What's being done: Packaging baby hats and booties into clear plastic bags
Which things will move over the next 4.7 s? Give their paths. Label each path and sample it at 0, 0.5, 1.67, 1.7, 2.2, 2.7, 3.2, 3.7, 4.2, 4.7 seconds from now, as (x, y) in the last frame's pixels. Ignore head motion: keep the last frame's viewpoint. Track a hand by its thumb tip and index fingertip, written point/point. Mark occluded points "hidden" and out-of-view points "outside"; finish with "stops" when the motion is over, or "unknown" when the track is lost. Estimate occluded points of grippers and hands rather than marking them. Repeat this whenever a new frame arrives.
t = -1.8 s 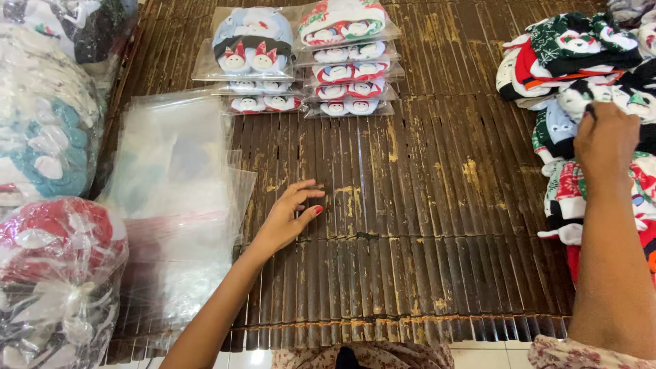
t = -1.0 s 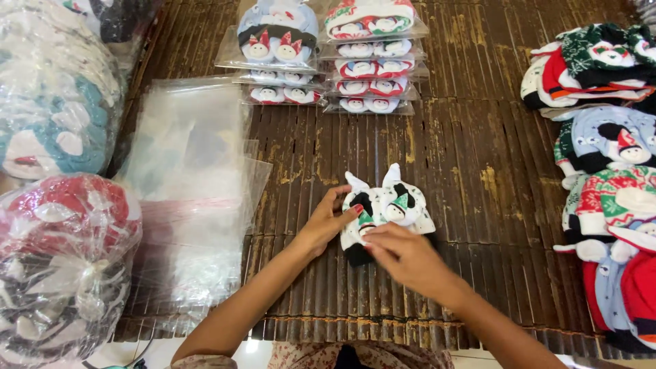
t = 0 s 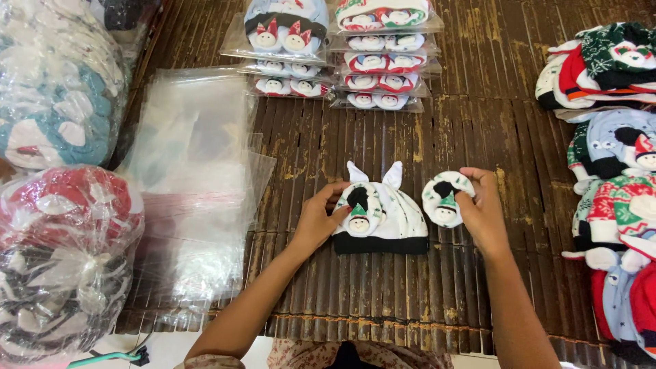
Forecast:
white snowman baby bootie: (359, 210) (362, 213) (397, 204) (397, 204) (396, 204) (390, 209) (390, 207) (393, 209) (394, 208) (428, 200)
left hand: (349, 209)/(350, 185) (350, 202)/(353, 186) (378, 249)/(378, 234) (378, 248)/(379, 234) (353, 177)/(351, 154) (358, 176)/(355, 170) (391, 176)/(385, 170) (399, 170)/(401, 165) (386, 154)/(390, 143) (367, 270)/(374, 235)
right hand: (458, 194)/(462, 171) (400, 213)/(398, 202) (387, 229)/(383, 214) (388, 229)/(383, 214) (367, 252)/(364, 224) (377, 246)/(366, 235) (372, 253)/(367, 228) (382, 251)/(373, 229) (387, 234)/(376, 210) (451, 192)/(445, 177)

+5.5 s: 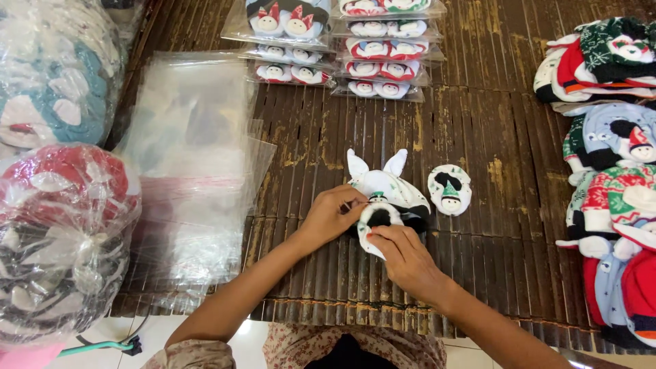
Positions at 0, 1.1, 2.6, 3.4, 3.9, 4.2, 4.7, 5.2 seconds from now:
white snowman baby bootie: (378, 228) (368, 239) (366, 245) stops
left hand: (364, 207)/(368, 205) (356, 217)/(360, 215) (357, 208)/(366, 206) (362, 228)/(369, 221) (360, 227)/(369, 224) (357, 226)/(370, 223) (356, 226)/(371, 224) (352, 222)/(371, 221)
right hand: (383, 241)/(367, 235) (381, 265)/(381, 236) (381, 247)/(382, 243) (375, 242)/(371, 242) (387, 212)/(382, 211) (405, 196)/(385, 181) (381, 202)/(371, 201) (411, 198)/(398, 181)

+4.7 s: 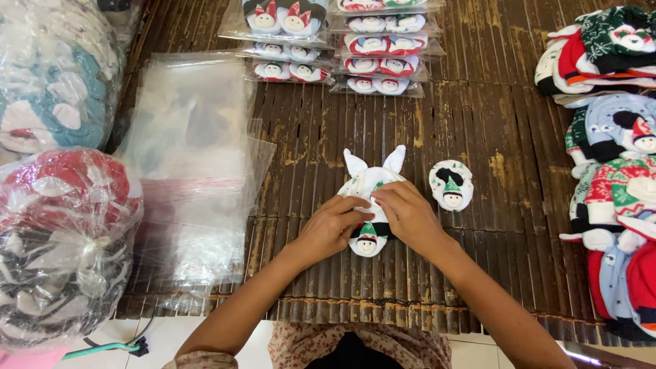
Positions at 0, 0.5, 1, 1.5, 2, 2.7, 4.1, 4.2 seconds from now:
white snowman baby bootie: (451, 186) (451, 186) (447, 184) (450, 196) (394, 237) (401, 242) stops
left hand: (356, 223)/(371, 220) (352, 219)/(370, 218) (389, 227)/(396, 226) (396, 221)/(398, 213) (391, 207)/(392, 207) (383, 232)/(397, 221) (382, 230)/(390, 234) (379, 234)/(387, 236)
right hand: (380, 199)/(370, 197) (410, 193)/(396, 176) (454, 210)/(447, 180) (477, 185)/(463, 185) (399, 258)/(387, 240) (406, 265)/(403, 236) (414, 238)/(411, 235) (415, 231)/(418, 228)

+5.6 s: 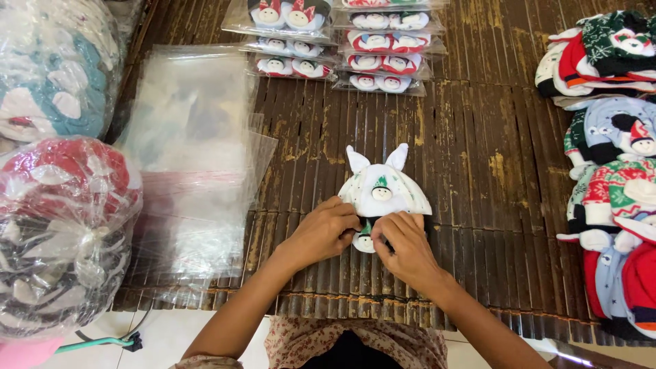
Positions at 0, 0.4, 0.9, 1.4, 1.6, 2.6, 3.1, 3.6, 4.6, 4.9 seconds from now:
white baby hat with ears and black brim: (383, 196) (384, 196) (384, 196) (384, 197) (382, 197) (382, 197) (382, 197) (384, 199) (392, 239) (388, 233)
white snowman baby bootie: (366, 239) (367, 238) (368, 237) (367, 238) (367, 238) (367, 238) (367, 238) (367, 238) (390, 283) (387, 269)
white snowman baby bootie: hidden (403, 234) (403, 235) (403, 237) (403, 237) (403, 237) (403, 237) (403, 237) (426, 275) hidden
clear plastic bag: hidden hidden hidden hidden hidden (195, 127) (319, 155) (351, 148) (344, 145) (356, 151)
left hand: (349, 232)/(352, 232) (366, 228)/(362, 221) (368, 222)/(363, 222) (359, 212)/(360, 209) (324, 197)/(329, 193) (196, 146)/(184, 147) (360, 208)/(367, 209) (346, 184)/(348, 184) (356, 177)/(366, 173) (377, 199)/(384, 191)
right hand: (374, 233)/(373, 238) (433, 201)/(429, 193) (413, 219)/(408, 215) (415, 216)/(411, 216) (427, 210)/(422, 208) (426, 206)/(421, 204) (376, 206)/(368, 202) (420, 181)/(418, 178) (403, 236)/(411, 214) (415, 234)/(416, 224)

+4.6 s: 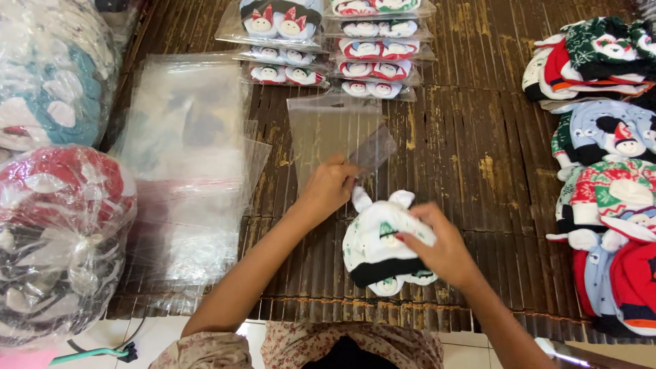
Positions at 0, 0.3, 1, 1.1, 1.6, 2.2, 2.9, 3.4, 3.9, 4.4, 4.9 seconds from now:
white baby hat with ears and black brim: (387, 242) (383, 236) (392, 227) (392, 227) (388, 225) (386, 226) (393, 226) (387, 211) (383, 195) (386, 198) (386, 200)
white snowman baby bootie: (385, 285) (382, 271) (385, 268) (385, 268) (384, 265) (383, 265) (388, 268) (393, 250) (388, 239) (392, 242) hidden
white snowman baby bootie: (420, 277) hidden hidden hidden (418, 260) (415, 261) (419, 262) (415, 237) (412, 221) (420, 217) (425, 218)
clear plastic bag: (338, 149) (351, 155) (332, 152) (333, 153) (336, 152) (341, 155) (346, 156) (359, 165) (357, 167) (361, 169) (381, 191)
left hand: (351, 180)/(361, 176) (373, 202)/(379, 194) (373, 180)/(382, 174) (377, 183)/(388, 174) (388, 190)/(404, 178) (391, 195)/(406, 185) (381, 209)/(402, 190) (385, 206)/(408, 190) (394, 204)/(399, 175) (401, 210)/(409, 181) (420, 268)/(434, 224)
right hand: (398, 238)/(405, 216) (410, 236)/(410, 226) (375, 221)/(367, 203) (374, 221)/(368, 206) (373, 227)/(368, 210) (367, 219)/(365, 215) (418, 232)/(428, 226) (406, 205)/(413, 192) (400, 217)/(413, 195) (396, 212)/(401, 201) (406, 219)/(406, 209)

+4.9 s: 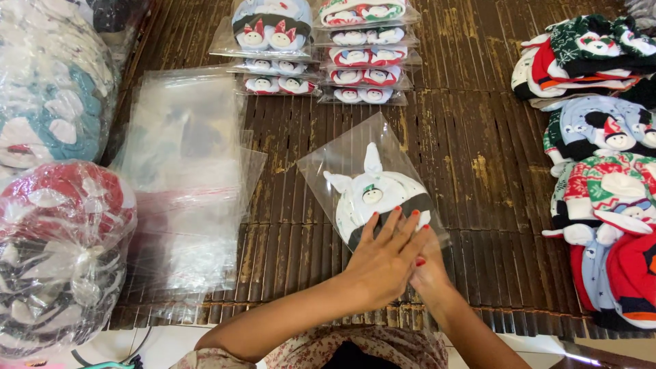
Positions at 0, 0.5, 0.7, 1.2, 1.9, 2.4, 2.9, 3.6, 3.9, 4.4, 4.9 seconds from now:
white baby hat with ears and black brim: (380, 203) (383, 204) (381, 204) (381, 197) (379, 183) stops
white snowman baby bootie: (418, 219) hidden hidden hidden hidden hidden (401, 214) stops
clear plastic bag: (373, 195) (378, 200) (374, 200) (383, 207) stops
left hand: (415, 269)/(426, 225) (428, 249)/(432, 228) (429, 247)/(435, 229) (434, 259)/(438, 238) (431, 263)/(436, 242) (394, 232)/(410, 216) (345, 201)/(350, 190) stops
right hand: (400, 221)/(400, 212) (391, 219)/(399, 205) (380, 220)/(392, 201) (362, 220)/(381, 190) (363, 203)/(363, 177) (366, 247)/(371, 217) (373, 250)/(381, 216) (367, 223)/(369, 205) (368, 227)/(366, 209) (361, 237)/(368, 201) (353, 246)/(360, 204)

